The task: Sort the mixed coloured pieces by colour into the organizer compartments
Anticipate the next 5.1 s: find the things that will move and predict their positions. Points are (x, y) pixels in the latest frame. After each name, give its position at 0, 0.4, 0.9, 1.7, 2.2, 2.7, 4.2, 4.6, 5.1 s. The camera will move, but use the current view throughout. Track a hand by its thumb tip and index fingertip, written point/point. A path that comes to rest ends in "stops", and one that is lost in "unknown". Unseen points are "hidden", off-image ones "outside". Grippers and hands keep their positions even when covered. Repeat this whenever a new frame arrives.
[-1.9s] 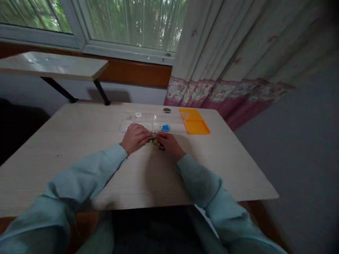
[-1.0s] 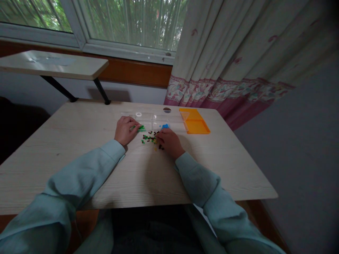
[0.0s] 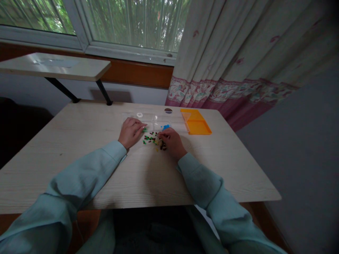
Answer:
small green bead: (158, 135) (154, 134) (145, 128) hidden hidden hidden hidden hidden hidden
small green bead: hidden hidden hidden hidden hidden hidden hidden (155, 141) (156, 133)
left hand: (144, 128)/(147, 126) (154, 139)/(156, 135) (146, 130)/(145, 128) (141, 125)/(141, 125) (148, 133)/(150, 130) (151, 137)/(153, 134) (142, 125)/(141, 125) (141, 125)/(141, 124) (152, 136)/(155, 130)
right hand: (159, 135)/(158, 136) (156, 136)/(154, 137) (157, 138)/(155, 139) (154, 139)/(153, 139) (155, 136)/(154, 137) (155, 135)/(153, 137) (157, 141)/(155, 141) (157, 143)/(155, 142) (157, 135)/(156, 135)

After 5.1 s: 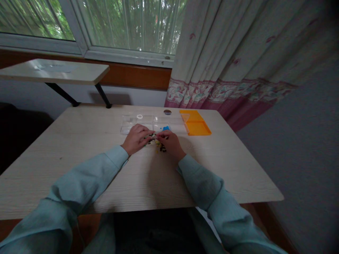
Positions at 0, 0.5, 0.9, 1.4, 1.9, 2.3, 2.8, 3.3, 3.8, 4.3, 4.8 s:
small green bead: (156, 135) (153, 135) (146, 130) hidden hidden hidden hidden hidden hidden hidden hidden
left hand: (151, 138)/(154, 132) (152, 139)/(155, 135) (146, 133)/(146, 131) (142, 129)/(142, 127) (141, 129)/(141, 128) (141, 129)/(141, 129) (141, 129)/(142, 129) (141, 129)/(141, 129) (144, 132)/(145, 131) (152, 139)/(153, 133) (151, 138)/(152, 135)
right hand: (156, 137)/(155, 137) (155, 135)/(153, 136) (158, 134)/(157, 136) (151, 141)/(149, 139) (154, 140)/(153, 140) (155, 139)/(154, 140) (155, 139)/(154, 139) (155, 139)/(154, 140) (154, 140)/(154, 140) (156, 134)/(154, 137) (155, 135)/(153, 138)

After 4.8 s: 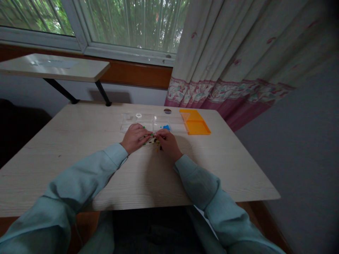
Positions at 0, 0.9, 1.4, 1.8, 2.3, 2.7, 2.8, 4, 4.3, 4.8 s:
left hand: (151, 137)/(152, 134) (142, 129)/(142, 127) (141, 129)/(141, 127) (142, 129)/(142, 127) (140, 127)/(141, 126) (151, 137)/(154, 132) (153, 138)/(155, 134) (140, 127)/(141, 126) (140, 126)/(141, 125) (143, 129)/(146, 127)
right hand: (155, 133)/(153, 137) (162, 142)/(160, 142) (161, 141)/(159, 142) (160, 142)/(158, 143) (161, 133)/(160, 134) (157, 135)/(156, 138) (155, 135)/(155, 138) (167, 141)/(164, 140) (165, 141)/(163, 141) (164, 137)/(163, 138)

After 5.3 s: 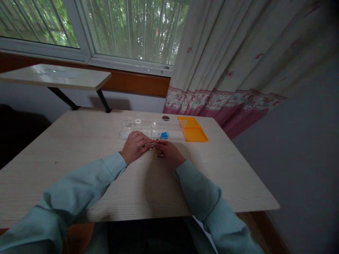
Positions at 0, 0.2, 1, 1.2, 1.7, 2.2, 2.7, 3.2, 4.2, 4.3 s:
left hand: (152, 146)/(153, 141) (151, 146)/(153, 142) (141, 134)/(140, 136) (141, 134)/(140, 136) stops
right hand: (153, 144)/(153, 146) (153, 144)/(153, 146) (163, 143)/(157, 142) (163, 144)/(156, 141) (164, 144)/(157, 142) (164, 144)/(156, 141) (158, 143)/(151, 142) (154, 141)/(153, 143) stops

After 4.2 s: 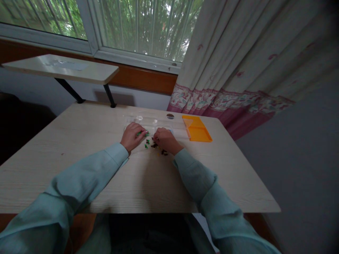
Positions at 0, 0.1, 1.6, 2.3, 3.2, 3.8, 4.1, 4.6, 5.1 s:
left hand: (148, 132)/(146, 133) (148, 132)/(147, 133) (155, 142)/(154, 139) (142, 127)/(141, 127) (146, 132)/(148, 130) (144, 132)/(149, 130) (144, 133)/(148, 131) (149, 138)/(152, 134) (149, 137)/(150, 135)

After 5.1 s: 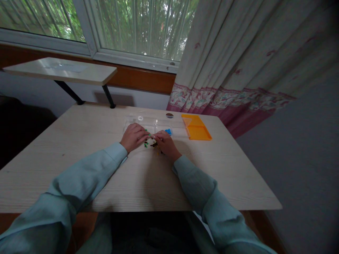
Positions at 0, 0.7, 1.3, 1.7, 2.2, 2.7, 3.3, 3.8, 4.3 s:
small green bead: hidden (148, 143) (151, 141) (154, 134) (151, 135) hidden hidden hidden hidden
left hand: (149, 137)/(149, 134) (141, 128)/(141, 128) (144, 131)/(146, 130) (151, 139)/(153, 133) (150, 138)/(151, 134) (145, 130)/(144, 129) stops
right hand: (153, 136)/(150, 138) (149, 144)/(149, 143) (151, 141)/(150, 142) (153, 135)/(151, 137) (153, 135)/(150, 137) (145, 148)/(144, 146) (147, 144)/(144, 142) (161, 140)/(153, 138) (159, 143)/(150, 141)

